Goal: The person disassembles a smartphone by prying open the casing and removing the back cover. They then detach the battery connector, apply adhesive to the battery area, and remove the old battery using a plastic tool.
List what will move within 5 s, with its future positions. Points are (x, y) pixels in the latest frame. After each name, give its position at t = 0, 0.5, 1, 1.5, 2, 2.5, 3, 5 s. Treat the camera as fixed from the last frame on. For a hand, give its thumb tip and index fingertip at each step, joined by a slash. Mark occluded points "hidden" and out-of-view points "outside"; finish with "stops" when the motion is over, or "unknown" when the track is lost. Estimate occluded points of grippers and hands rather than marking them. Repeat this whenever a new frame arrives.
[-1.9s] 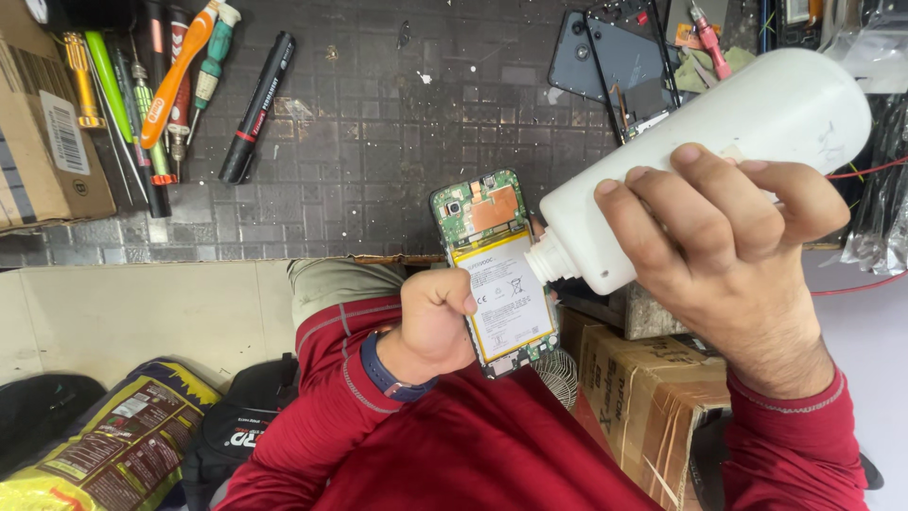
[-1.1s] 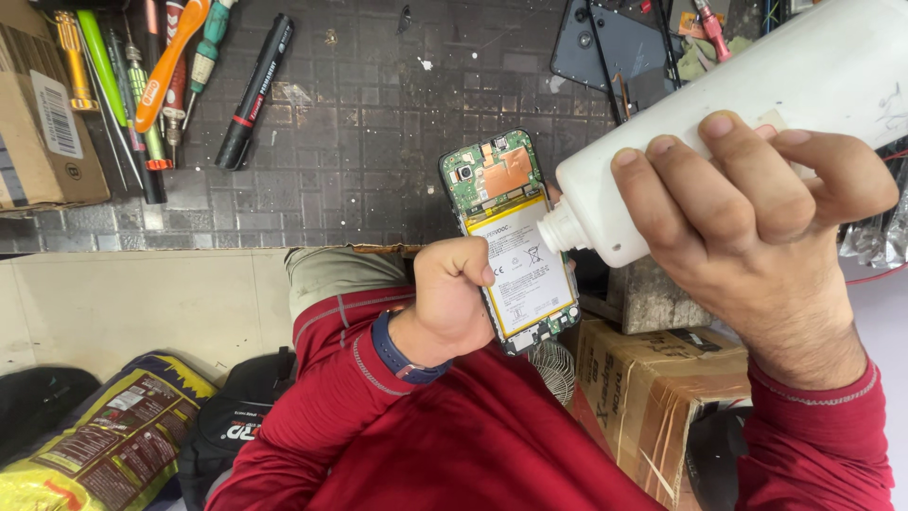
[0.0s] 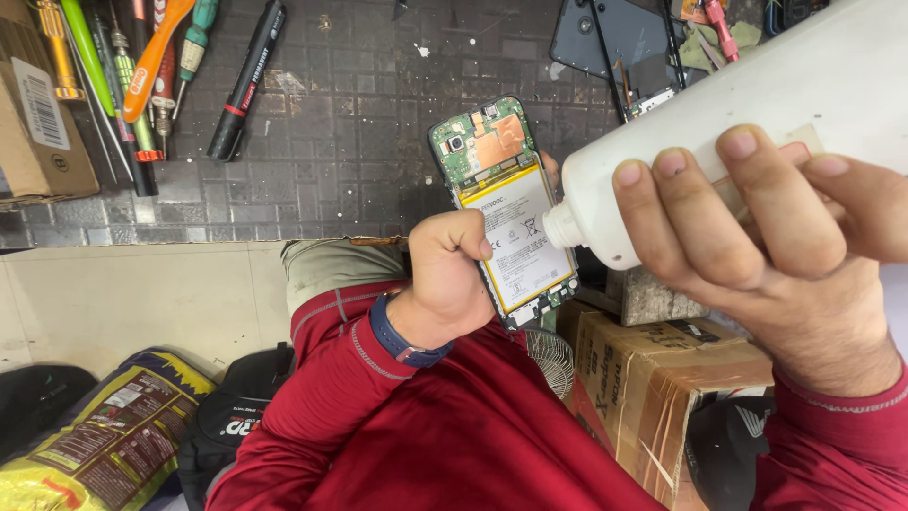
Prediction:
opened smartphone with exposed circuit board: (504, 213) (506, 214) (507, 215) (507, 212) (501, 196) (498, 189) (496, 189) (454, 196)
white plastic bottle: (752, 131) (751, 118) (747, 106) (743, 117) (755, 155) (753, 159) (754, 149) hidden
white phone battery with yellow edges: (516, 238) (520, 240) (519, 240) (520, 239) (514, 224) (512, 217) (510, 215) (466, 214)
left hand: (486, 244)/(544, 174) (488, 243)/(549, 178) (489, 244)/(552, 175) (489, 241)/(552, 180) (478, 224)/(547, 145) (477, 218)/(541, 135) (475, 219)/(541, 135) (434, 208)/(492, 137)
right hand: (685, 200)/(630, 169) (690, 177)/(640, 136) (700, 167)/(638, 129) (693, 174)/(643, 140) (698, 215)/(644, 194) (692, 216)/(653, 192) (708, 203)/(666, 183) unknown

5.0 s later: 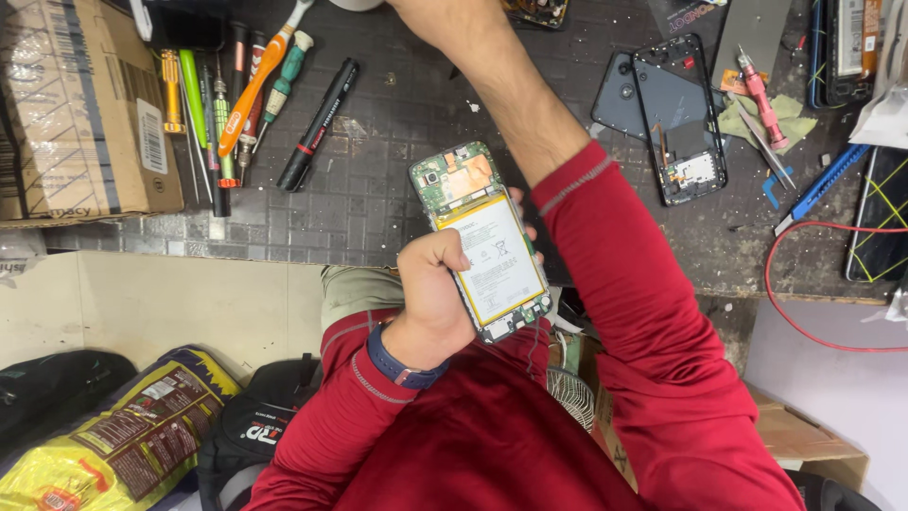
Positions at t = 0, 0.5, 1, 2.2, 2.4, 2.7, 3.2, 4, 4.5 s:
opened smartphone with exposed circuit board: (480, 241) (472, 242) (496, 240) (499, 259) (501, 268) (501, 286) (470, 349) stops
white phone battery with yellow edges: (490, 258) (483, 260) (505, 259) (506, 283) (505, 291) (503, 307) (471, 369) (468, 369) (465, 379)
left hand: (461, 251)/(519, 192) (456, 254)/(506, 196) (481, 255)/(535, 192) (478, 280)/(542, 227) (482, 298)/(541, 240) (482, 320)/(543, 263) (416, 305)/(503, 321) (421, 320)/(497, 327) (422, 335)/(503, 338)

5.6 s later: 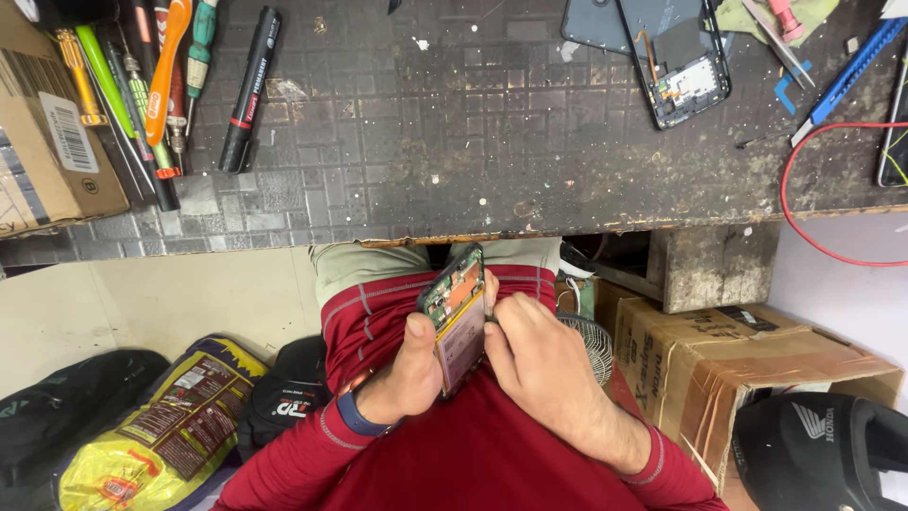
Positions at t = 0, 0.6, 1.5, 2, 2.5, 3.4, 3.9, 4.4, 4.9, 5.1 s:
opened smartphone with exposed circuit board: (457, 319) (461, 326) (455, 322) (464, 325) (471, 307) (454, 225) (440, 235) (439, 273) (395, 261) (386, 256)
white phone battery with yellow edges: (461, 342) (467, 350) (459, 346) (468, 350) (510, 387) (525, 274) (519, 287) (632, 218) (564, 137) (528, 122)
left hand: (410, 318)/(493, 292) (411, 316)/(504, 302) (403, 327)/(490, 307) (420, 327)/(503, 299) (429, 298)/(489, 299) (483, 250)/(487, 204) (469, 246)/(454, 199) (445, 294)/(440, 227) (392, 278)/(397, 219) (379, 271)/(386, 215)
right hand: (490, 329)/(505, 327) (512, 340)/(521, 347) (484, 337)/(501, 324) (503, 339)/(512, 344) (527, 394)/(537, 410) (505, 276)/(520, 262) (498, 279)/(512, 278) (641, 220)/(654, 190) (585, 165)/(563, 122) (533, 164)/(510, 118)

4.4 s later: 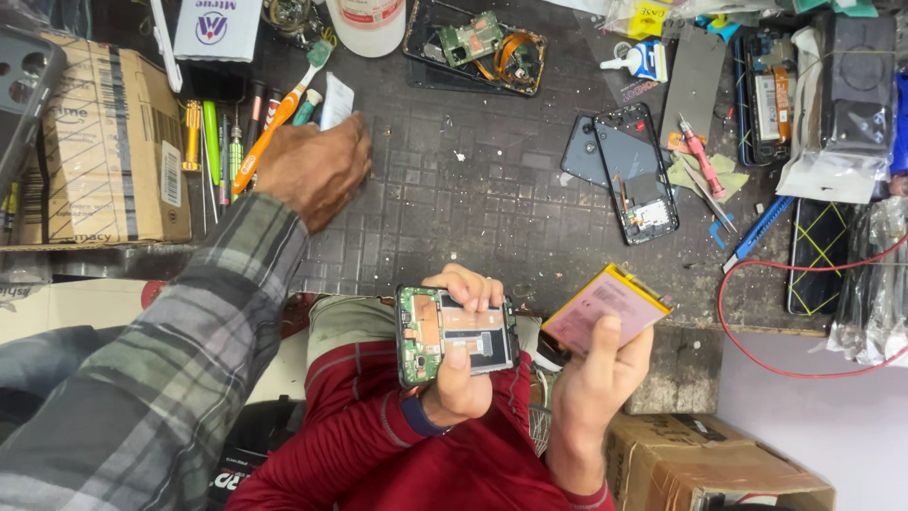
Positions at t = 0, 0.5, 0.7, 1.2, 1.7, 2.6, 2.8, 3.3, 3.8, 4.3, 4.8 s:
opened smartphone with exposed circuit board: (457, 335) (420, 321) (412, 316) (405, 317) (403, 322) (394, 309) (394, 305) (398, 297) (421, 293) (422, 296) (429, 302)
white phone battery with yellow edges: (606, 315) (554, 244) (527, 228) (511, 225) (511, 225) (514, 266) (535, 244) (553, 238) (548, 239) (586, 200) (551, 142)
left hand: (463, 351)/(459, 299) (419, 333)/(424, 287) (409, 326)/(414, 283) (399, 326)/(407, 283) (392, 331)/(405, 286) (362, 313)/(404, 274) (359, 307)/(402, 271) (369, 298)/(414, 261) (388, 274)/(453, 248) (392, 280)/(450, 248) (364, 253)/(459, 240)
right hand: (614, 317)/(623, 295) (569, 269)/(556, 233) (528, 262)/(516, 224) (491, 264)/(542, 193) (488, 268)/(523, 198) (522, 285)/(529, 249) (550, 242)/(552, 220) (498, 279)/(545, 204) (531, 262)/(587, 213) (590, 197)/(606, 185) (561, 154)/(587, 123)

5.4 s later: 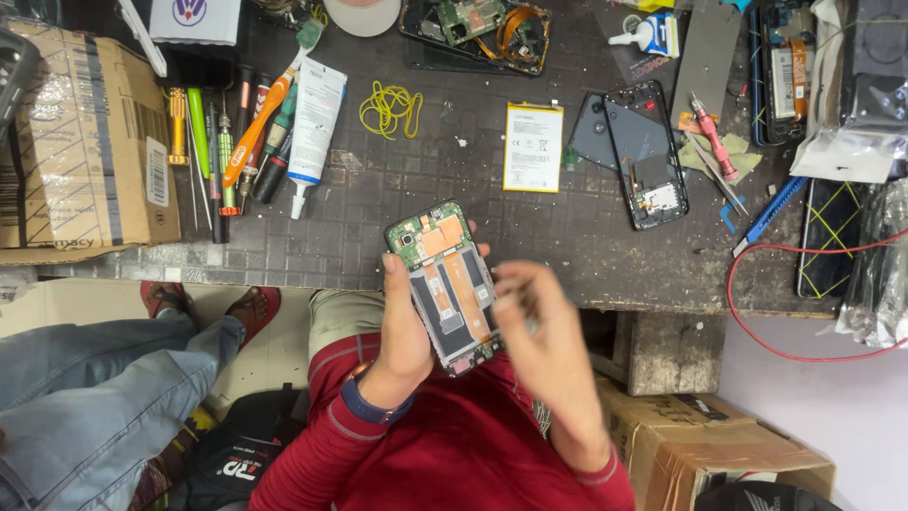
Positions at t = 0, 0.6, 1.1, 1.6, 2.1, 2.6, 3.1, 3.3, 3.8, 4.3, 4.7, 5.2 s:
opened smartphone with exposed circuit board: (445, 288) (471, 267) (472, 256) (482, 248) (486, 242) (487, 240) (486, 240) (483, 240) stops
blue utility knife: (769, 214) (769, 214) (769, 214) (794, 196) (799, 208) (876, 235) (648, 279) (584, 265) (532, 261) (512, 252) (509, 257) (504, 260)
left hand: (383, 253)/(460, 223) (462, 275)/(467, 260) (464, 270)/(466, 254) (477, 262)/(469, 244) (484, 265)/(429, 206) (484, 269)/(426, 210) (490, 272)/(451, 219) (484, 270)/(461, 234) (485, 264)/(461, 232) (483, 263)/(471, 226) (480, 265)/(468, 225) (485, 297)/(467, 227)
right hand: (505, 294)/(507, 268) (536, 282)/(529, 259) (762, 209)/(798, 205) (784, 194)/(798, 199) (779, 199)/(804, 211) (857, 268)/(874, 258) (610, 275)/(614, 266) (536, 262)/(551, 251) (511, 251)/(517, 241) (493, 244)/(499, 224) (488, 246)/(492, 230) (487, 246)/(488, 232)

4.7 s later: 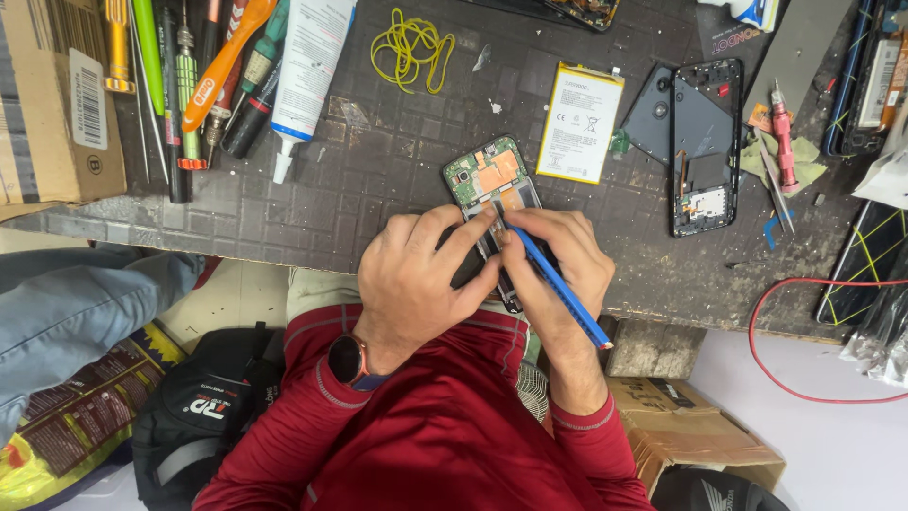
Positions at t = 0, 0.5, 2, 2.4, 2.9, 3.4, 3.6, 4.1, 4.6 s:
opened smartphone with exposed circuit board: (499, 223) (499, 222) (507, 227) (508, 229) (508, 231) (510, 232) (510, 232) (519, 221) (520, 220)
blue utility knife: (558, 285) (556, 289) (581, 325) (580, 329) (588, 334) (595, 341) (609, 337) (562, 295) (566, 292)
left hand: (496, 254)/(490, 209) (497, 292)/(489, 212) (495, 281)/(491, 213) (494, 283)/(491, 213) (496, 285)/(492, 214) (495, 284)/(492, 215) (496, 284)/(493, 216) (492, 280)/(485, 231) (493, 295)/(488, 230)
right hand: (508, 234)/(517, 217) (507, 234)/(513, 219) (527, 267)/(536, 258) (527, 268)/(537, 261) (529, 272)/(541, 268) (534, 277)/(546, 278) (539, 273)/(552, 272) (506, 238)/(516, 227) (506, 238)/(514, 226)

